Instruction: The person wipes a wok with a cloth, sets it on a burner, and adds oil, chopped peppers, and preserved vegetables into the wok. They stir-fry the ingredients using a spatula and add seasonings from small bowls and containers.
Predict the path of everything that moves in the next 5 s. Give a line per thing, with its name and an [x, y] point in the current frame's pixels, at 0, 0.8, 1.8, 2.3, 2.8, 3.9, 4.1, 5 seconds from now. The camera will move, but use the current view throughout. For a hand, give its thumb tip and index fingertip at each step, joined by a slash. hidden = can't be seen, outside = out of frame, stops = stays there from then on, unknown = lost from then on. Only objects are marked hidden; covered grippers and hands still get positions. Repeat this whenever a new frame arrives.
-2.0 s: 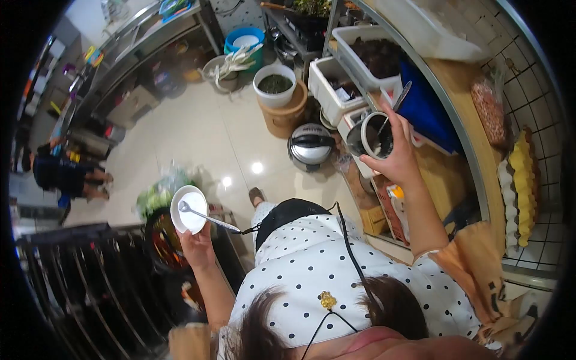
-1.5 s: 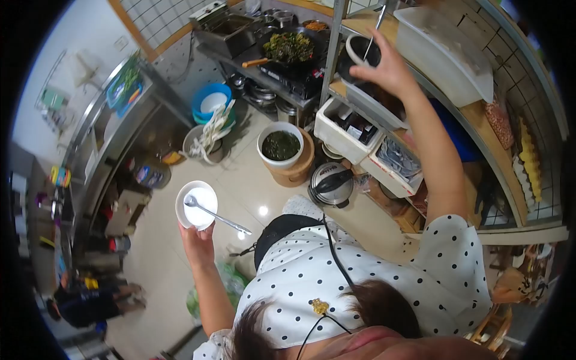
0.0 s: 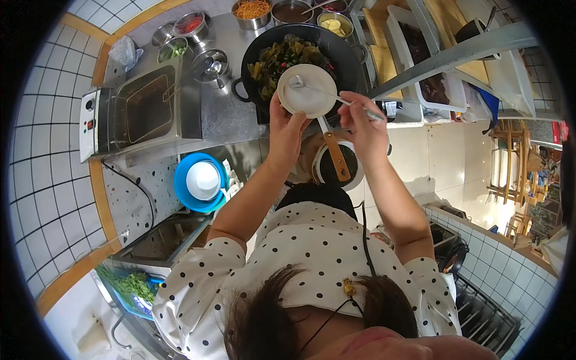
small white seasoning bowl: [307, 92] [265, 77] [213, 123] [225, 120] [279, 106] [245, 116] [250, 112] [210, 130]
long metal spoon: [333, 96] [368, 74] [321, 40] [355, 78] [320, 110] [356, 57] [295, 103] [219, 111]
left hand: [303, 111]/[288, 86] [264, 98]/[247, 80] [209, 144]/[200, 122] [221, 142]/[209, 121] [271, 127]/[259, 101] [241, 137]/[230, 115] [245, 135]/[231, 111] [218, 135]/[204, 133]
right hand: [353, 105]/[345, 92] [395, 82]/[382, 78] [344, 40]/[332, 40] [375, 80]/[366, 77] [338, 108]/[327, 106] [368, 64]/[359, 59] [310, 99]/[300, 99] [321, 123]/[315, 110]

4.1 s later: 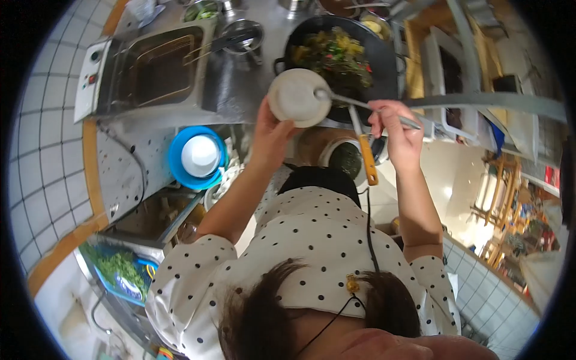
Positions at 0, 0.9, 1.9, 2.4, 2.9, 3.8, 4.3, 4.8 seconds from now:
small white seasoning bowl: [300, 98] [231, 104] [232, 90] stops
long metal spoon: [362, 105] [246, 87] [246, 75] stops
dark ceramic seasoning jar with a pale rim: [507, 85] [507, 85] [519, 117] [435, 200] [399, 196] [301, 88] [279, 81] [323, 84]
long metal spoon: hidden hidden [535, 109] [469, 190] [459, 210] [399, 85] [419, 57] [392, 91]
left hand: [292, 122]/[278, 92] [239, 113]/[224, 108] [316, 173]/[291, 148] [433, 246]/[449, 188] [407, 236]/[425, 192] [316, 115]/[286, 66] [297, 105]/[259, 58] [328, 109]/[312, 58]
right hand: [384, 108]/[372, 104] [372, 129]/[367, 114] [517, 117]/[538, 133] [438, 238]/[471, 201] [457, 215]/[450, 214] [422, 94]/[412, 88] [437, 66]/[431, 60] [412, 102]/[403, 97]

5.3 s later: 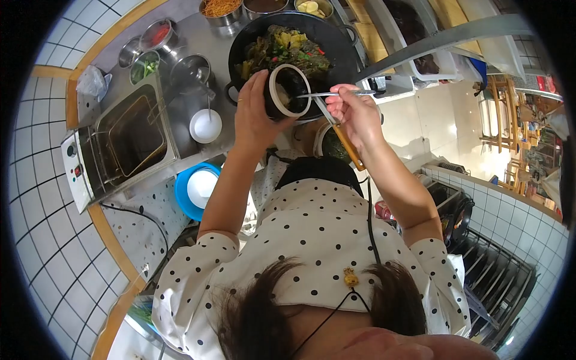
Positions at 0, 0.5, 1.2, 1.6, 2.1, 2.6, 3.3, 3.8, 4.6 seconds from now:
dark ceramic seasoning jar with a pale rim: [288, 92] [227, 84] [236, 91] [265, 78] [288, 81] [250, 77] [249, 86] [272, 86] [246, 90]
long metal spoon: [328, 94] [342, 61] [357, 31] [360, 50] [331, 76] [369, 54] [364, 34] [308, 77] [327, 29]
left hand: [292, 113]/[267, 72] [252, 100]/[205, 75] [256, 109]/[208, 83] [279, 99]/[242, 63] [291, 102]/[267, 61] [264, 95]/[228, 63] [263, 105]/[226, 73] [280, 108]/[248, 67] [260, 109]/[221, 76]
right hand: [343, 89]/[335, 90] [365, 59]/[354, 58] [375, 31]/[367, 30] [379, 57]/[371, 52] [351, 70]/[341, 71] [396, 56]/[385, 53] [376, 40]/[367, 36] [319, 66]/[310, 72] [341, 29]/[333, 28]

